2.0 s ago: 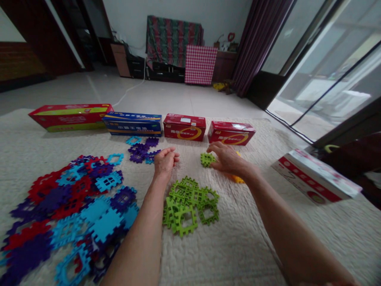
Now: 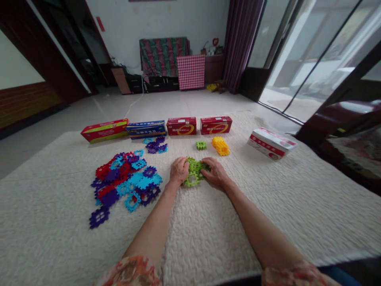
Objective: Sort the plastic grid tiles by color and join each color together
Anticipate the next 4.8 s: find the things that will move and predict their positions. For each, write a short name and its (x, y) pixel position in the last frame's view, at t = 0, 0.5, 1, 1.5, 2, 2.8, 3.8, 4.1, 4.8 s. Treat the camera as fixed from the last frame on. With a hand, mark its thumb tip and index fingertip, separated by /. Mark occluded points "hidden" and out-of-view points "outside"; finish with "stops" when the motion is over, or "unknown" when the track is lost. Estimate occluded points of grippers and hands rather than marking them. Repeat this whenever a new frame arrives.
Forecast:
green grid tile: (203, 168) (207, 169) (211, 157) (212, 162) (206, 150) (200, 142) stops
green grid tile: hidden hidden hidden hidden hidden hidden (195, 161) (203, 153) (203, 155)
left hand: (188, 163)/(191, 160) (190, 159)/(191, 157) (191, 158)/(193, 157) (189, 156)/(190, 155) (185, 153)/(186, 152) (184, 152)/(186, 152) (189, 156)/(192, 154) stops
right hand: (203, 170)/(200, 163) (205, 171)/(202, 168) (214, 159)/(214, 159) (214, 168)/(211, 160) (208, 155)/(203, 147) (204, 156)/(199, 153) (197, 160)/(197, 159) (207, 155)/(205, 153) (207, 159)/(203, 156)

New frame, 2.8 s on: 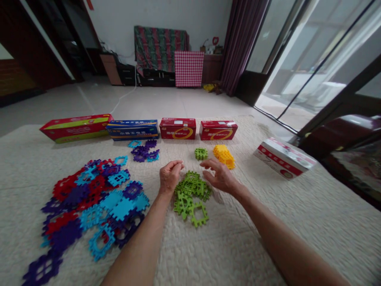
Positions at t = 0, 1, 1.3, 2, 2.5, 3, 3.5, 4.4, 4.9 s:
green grid tile: hidden (195, 178) (205, 167) (205, 170) (201, 153) (199, 154) (201, 151) stops
left hand: (181, 164)/(183, 163) (187, 169)/(190, 166) (186, 168)/(189, 166) (186, 168)/(189, 166) (185, 168)/(189, 166) (184, 167)/(187, 165) (183, 167)/(187, 164) (181, 165)/(185, 162) (186, 168)/(190, 166)
right hand: (205, 171)/(200, 166) (198, 177)/(197, 174) (209, 170)/(208, 168) (209, 175)/(205, 171) (206, 156)/(199, 148) (203, 159)/(194, 147) (203, 157)/(193, 144) (195, 201)/(191, 175) (200, 190)/(195, 182)

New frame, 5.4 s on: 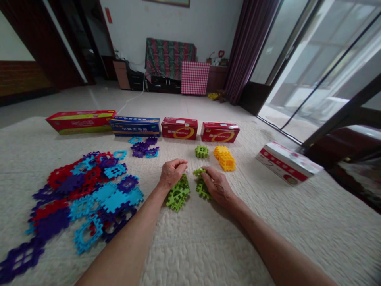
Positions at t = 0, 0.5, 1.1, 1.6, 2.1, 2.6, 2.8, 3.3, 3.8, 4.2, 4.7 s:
green grid tile: (200, 173) (209, 175) (206, 161) (202, 155) (202, 155) (201, 153) (201, 153) (201, 153) (201, 153) hidden hidden
green grid tile: hidden hidden hidden hidden hidden (179, 180) (179, 181) (184, 171) (189, 172) (198, 159) (203, 157)
left hand: (186, 166)/(188, 164) (186, 166)/(188, 165) (185, 166)/(188, 164) (185, 166)/(188, 164) (183, 163)/(186, 161) (165, 157)/(166, 153) (163, 158)/(164, 152) (166, 157)/(168, 153) (168, 158)/(170, 153) stops
right hand: (203, 174)/(198, 174) (207, 176)/(208, 166) (205, 167)/(204, 155) (205, 162)/(200, 151) (204, 162)/(200, 151) (193, 182)/(180, 177) (193, 186)/(177, 182) (191, 167)/(186, 167) (190, 178)/(186, 167) (199, 167)/(194, 153) (206, 164)/(200, 151)

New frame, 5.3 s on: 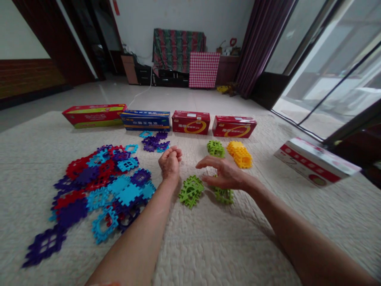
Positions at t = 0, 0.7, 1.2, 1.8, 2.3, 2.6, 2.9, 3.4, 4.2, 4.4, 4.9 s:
green grid tile: hidden hidden hidden (220, 190) (218, 187) (218, 185) (219, 182) (226, 175) (228, 171) (220, 157) (221, 154)
green grid tile: hidden hidden (191, 195) (195, 202) (194, 202) (194, 201) (195, 202) (195, 202) (197, 203) (196, 204) (198, 199)
left hand: (177, 152)/(177, 148) (177, 152)/(177, 147) (191, 156)/(192, 152) (207, 187)/(216, 179) (205, 183)/(213, 179) (204, 181)/(213, 175) (203, 181)/(212, 174) (203, 180)/(211, 174) (204, 180)/(212, 175) (204, 180)/(213, 174) (205, 162)/(209, 160)
right hand: (206, 177)/(197, 170) (198, 192)/(187, 190) (218, 171)/(212, 168) (222, 201)/(217, 182) (219, 196)/(212, 180) (223, 197)/(214, 177) (225, 190)/(219, 173) (228, 182)/(224, 169) (227, 178)/(227, 164) (225, 168)/(223, 153) (228, 168)/(222, 153)

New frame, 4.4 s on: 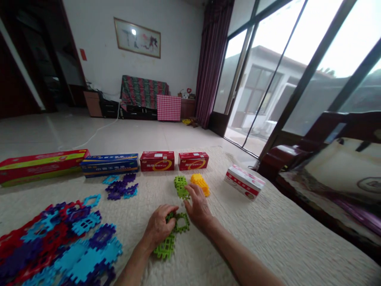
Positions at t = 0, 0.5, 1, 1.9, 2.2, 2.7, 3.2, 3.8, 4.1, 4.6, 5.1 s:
green grid tile with round hole: (181, 222) (181, 222) (181, 222) (181, 222) (181, 222) (181, 222) (181, 222) (181, 222) (181, 222) (183, 222) (192, 212)
left hand: (172, 218)/(180, 209) (171, 199)/(175, 196) (164, 194)/(167, 191) (166, 196)/(171, 192) (170, 200)/(175, 190) (172, 202)/(177, 191) (172, 202)/(177, 192) (167, 195)/(171, 188) (162, 195)/(164, 189) (162, 216)/(167, 207) (165, 214)/(170, 206)
right hand: (188, 201)/(185, 188) (191, 200)/(184, 188) (191, 196)/(185, 183) (189, 197)/(184, 185) (189, 195)/(186, 184) (188, 194)/(188, 181) (186, 195)/(186, 181) (190, 196)/(185, 187) (193, 214)/(187, 206) (187, 231)/(178, 217) (197, 213)/(193, 197)

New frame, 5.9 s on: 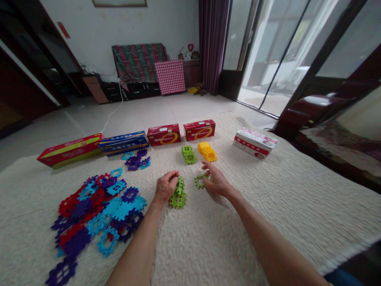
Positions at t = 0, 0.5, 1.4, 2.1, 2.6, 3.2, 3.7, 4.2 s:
green grid tile with round hole: (201, 181) (199, 179) (188, 160) (185, 158) stops
green window grid tile: (179, 187) (179, 187) (179, 187) (175, 185) (176, 180) (176, 177) (179, 173) (176, 175)
left hand: (177, 178)/(179, 173) (176, 178)/(179, 173) (170, 175)/(173, 170) (168, 173)/(171, 169) (169, 175)/(172, 170) (168, 175)/(172, 170) (172, 173)/(173, 169) (173, 173)/(175, 168)
right hand: (207, 180)/(201, 164) (203, 182)/(195, 174) (193, 169)/(186, 161) (182, 181)/(177, 182) (181, 183)/(183, 184) (182, 183)/(183, 186) (181, 169)/(182, 171) (176, 181)/(172, 171)

